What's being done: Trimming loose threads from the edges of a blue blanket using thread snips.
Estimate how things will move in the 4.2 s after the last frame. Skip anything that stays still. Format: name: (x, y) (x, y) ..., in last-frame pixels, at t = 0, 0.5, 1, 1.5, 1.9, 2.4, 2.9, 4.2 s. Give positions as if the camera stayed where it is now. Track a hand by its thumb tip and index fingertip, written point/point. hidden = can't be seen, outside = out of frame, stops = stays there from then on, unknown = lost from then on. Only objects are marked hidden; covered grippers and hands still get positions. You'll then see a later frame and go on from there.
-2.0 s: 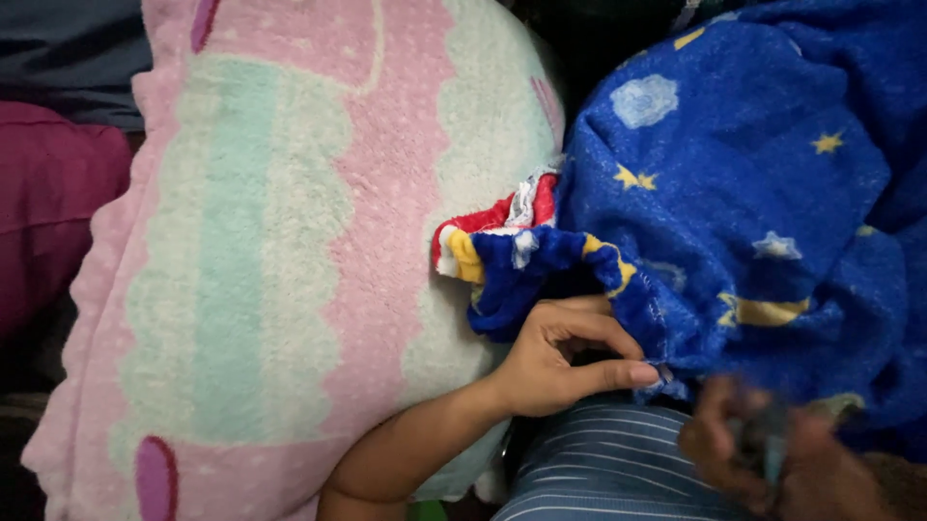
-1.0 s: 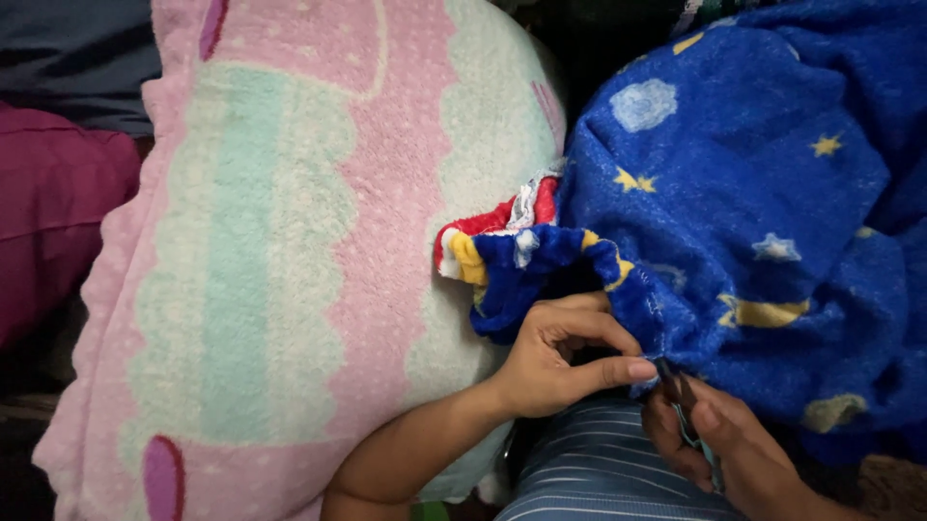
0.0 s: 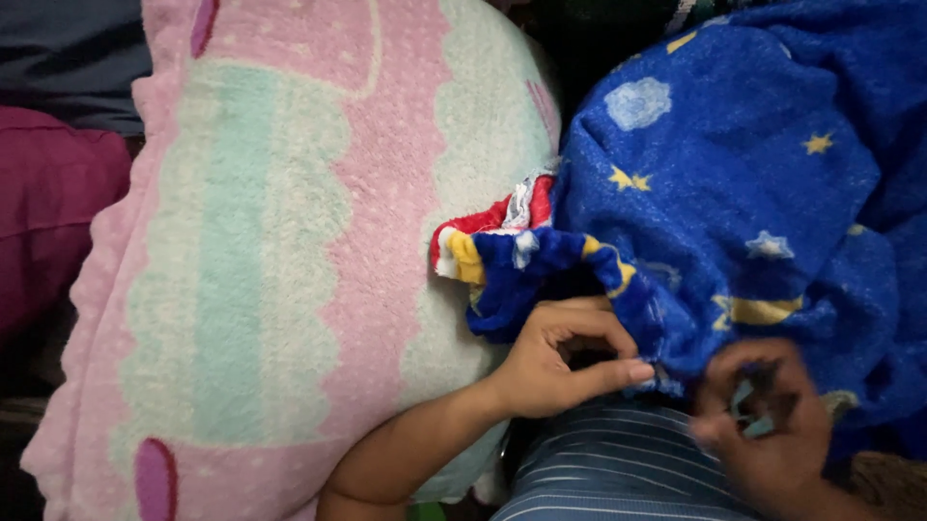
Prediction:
light blue thread snips: (750, 402) (751, 387) (730, 452) (686, 414) (677, 388) (670, 384) (746, 409) (756, 433)
blue moon-and-star blanket: (739, 224) (742, 224) (741, 224) (741, 225) (742, 223) (768, 227) (778, 229) (821, 238)
left hand: (650, 369)/(630, 368) (665, 375)/(657, 370) (655, 373)/(647, 364) (660, 374)/(649, 368) (661, 375)/(651, 366) (664, 370)/(649, 365) (669, 392)/(653, 386) (678, 411)/(655, 411)
right hand: (691, 416)/(715, 382) (687, 367)/(693, 364) (747, 418)/(690, 455) (695, 405)/(668, 443) (686, 395)/(688, 439) (674, 396)/(666, 416) (673, 388)/(693, 357) (688, 393)/(686, 382)

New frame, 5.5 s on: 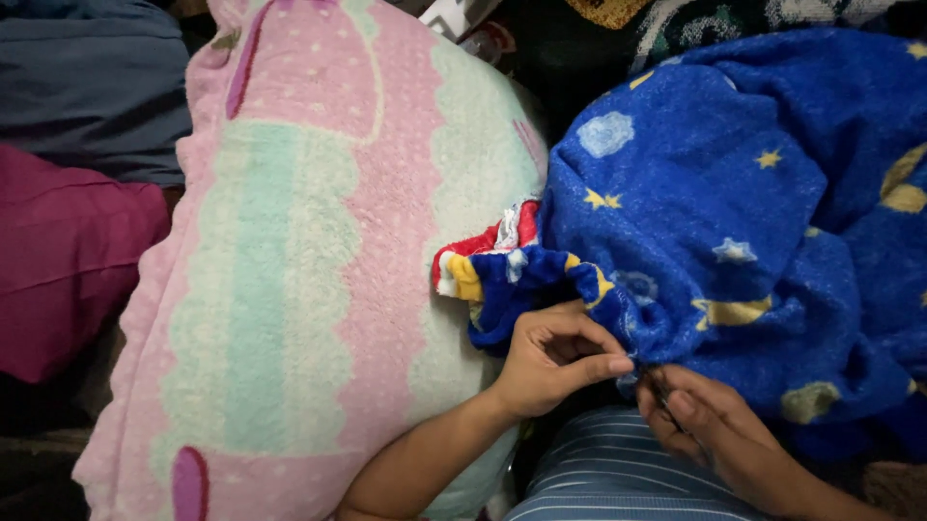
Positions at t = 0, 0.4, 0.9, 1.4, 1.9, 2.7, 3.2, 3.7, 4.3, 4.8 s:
light blue thread snips: (663, 402) (660, 400) (655, 380) (720, 398) (725, 408) (733, 405) (738, 429) (665, 403) (663, 394) (658, 383)
left hand: (629, 363)/(619, 360) (628, 365)/(620, 358) (633, 370)/(622, 365) (637, 387)/(629, 375) (649, 388)/(623, 387) (650, 396)/(633, 387) (638, 373)/(632, 364) (634, 370)/(625, 363) stops
right hand: (675, 395)/(640, 422) (671, 395)/(641, 422) (668, 389)/(668, 428) (646, 402)/(667, 363) (671, 384)/(666, 381) (675, 385)/(674, 383) (765, 400)/(701, 432) (676, 395)/(651, 436) (674, 397)/(660, 436) (662, 395)/(660, 429)

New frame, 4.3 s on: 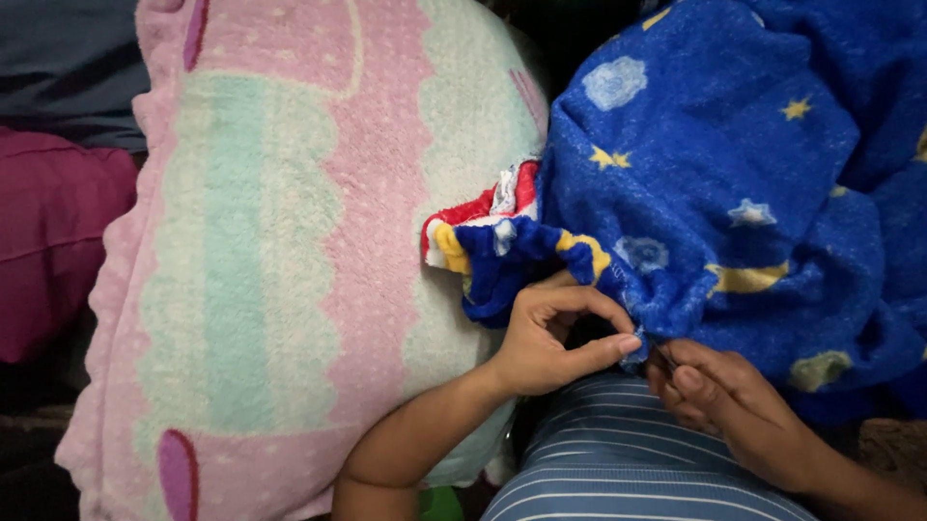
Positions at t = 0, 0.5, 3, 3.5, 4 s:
blue moon-and-star blanket: (736, 198) (741, 197) (789, 204) (808, 212) (842, 214)
left hand: (640, 340)/(630, 334) (642, 346)/(629, 341) (654, 352)/(634, 354) (659, 352)/(640, 354) (653, 334)/(638, 335)

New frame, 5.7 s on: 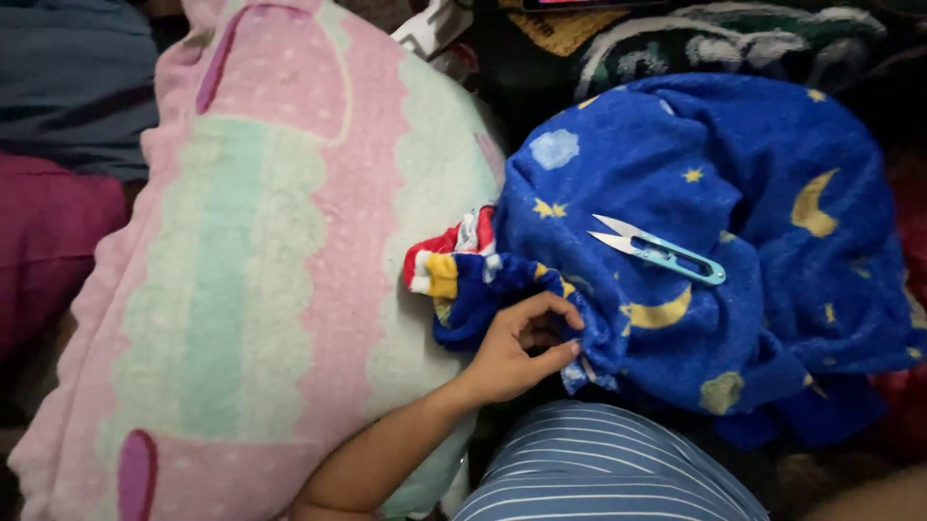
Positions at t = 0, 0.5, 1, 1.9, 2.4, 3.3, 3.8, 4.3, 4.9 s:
light blue thread snips: (659, 250) (659, 250) (659, 250) (599, 390) (602, 375) (592, 359) (648, 370) (661, 354) (597, 383)
blue moon-and-star blanket: (695, 249) (677, 242) (661, 235) (635, 236) (625, 235) (623, 235) (625, 235) (639, 239) (629, 237)
left hand: (581, 345)/(581, 324) (577, 346)/(562, 331) (571, 348)/(565, 334) (563, 333)/(561, 322) (554, 326)/(552, 316) (554, 327)/(552, 317) (562, 342)/(560, 333) (565, 345)/(563, 337) (556, 333)/(553, 325)

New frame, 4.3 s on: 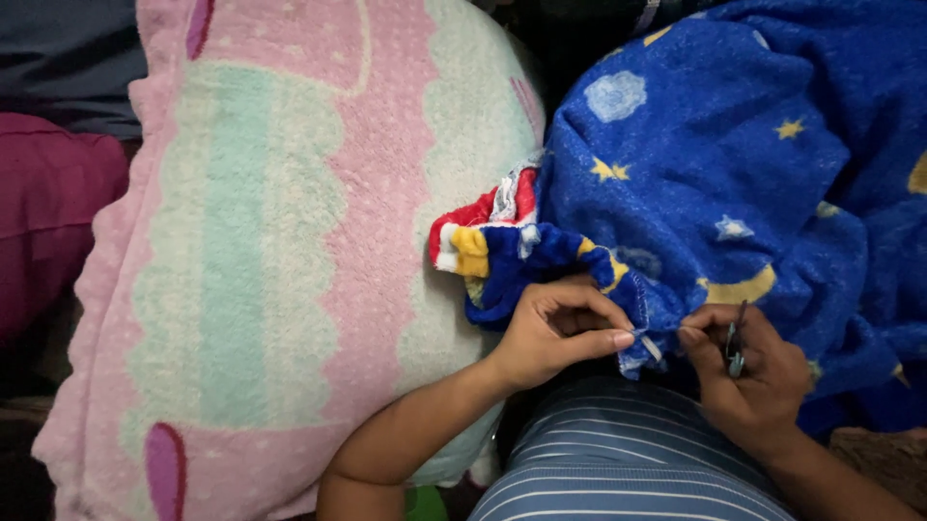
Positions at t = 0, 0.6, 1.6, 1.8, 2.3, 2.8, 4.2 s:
light blue thread snips: (734, 347) (656, 377) (652, 342) (665, 365) (710, 372) (769, 389) (653, 349)
left hand: (630, 340)/(627, 330) (621, 327)/(617, 317) (621, 327)/(619, 315) (621, 327)/(618, 317) (651, 359)/(629, 338) (637, 352)/(632, 344) (623, 331)/(616, 328)
right hand: (688, 325)/(696, 322) (666, 373)/(642, 403) (653, 355)/(647, 382) (656, 390)/(644, 374) (654, 348)/(659, 343) (759, 429)/(730, 371) (665, 356)/(654, 387)

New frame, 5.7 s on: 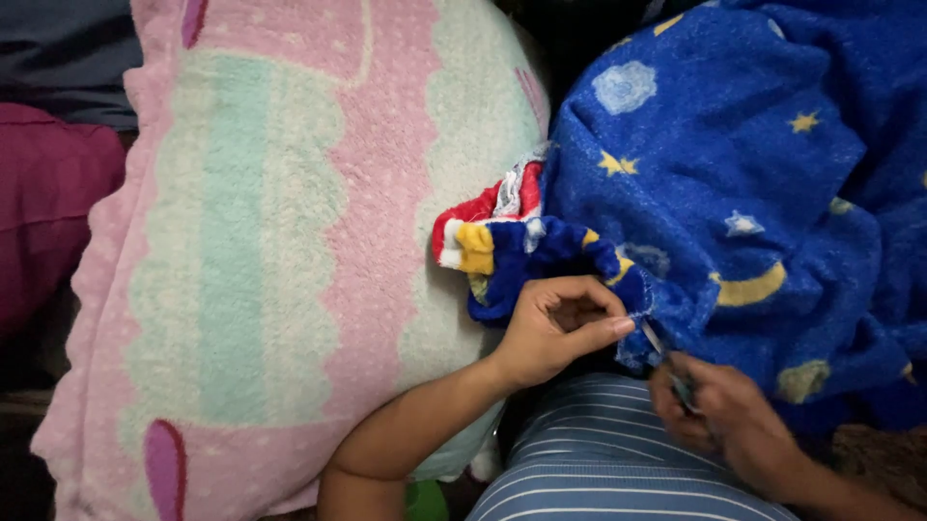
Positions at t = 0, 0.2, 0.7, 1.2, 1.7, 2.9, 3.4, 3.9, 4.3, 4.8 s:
light blue thread snips: (675, 376) (671, 373) (667, 364) (669, 356) (661, 343) (734, 347) (741, 323) (771, 296) (777, 337) (808, 399)
left hand: (630, 325)/(622, 325) (627, 325)/(620, 323) (627, 324)/(619, 324) (631, 328)/(625, 323) (626, 324)/(619, 322) (632, 328)/(628, 324) (602, 296)/(611, 293) (492, 309)/(496, 300) (545, 67)/(548, 41) (620, 336)/(656, 306)
right hand: (702, 390)/(670, 421) (685, 364)/(653, 398) (678, 360)/(649, 392) (677, 359)/(659, 389) (670, 354)/(661, 398) (670, 351)/(707, 315) (680, 321)/(698, 306) (714, 304)/(727, 288) (708, 330)/(730, 315) (758, 391)/(762, 351)

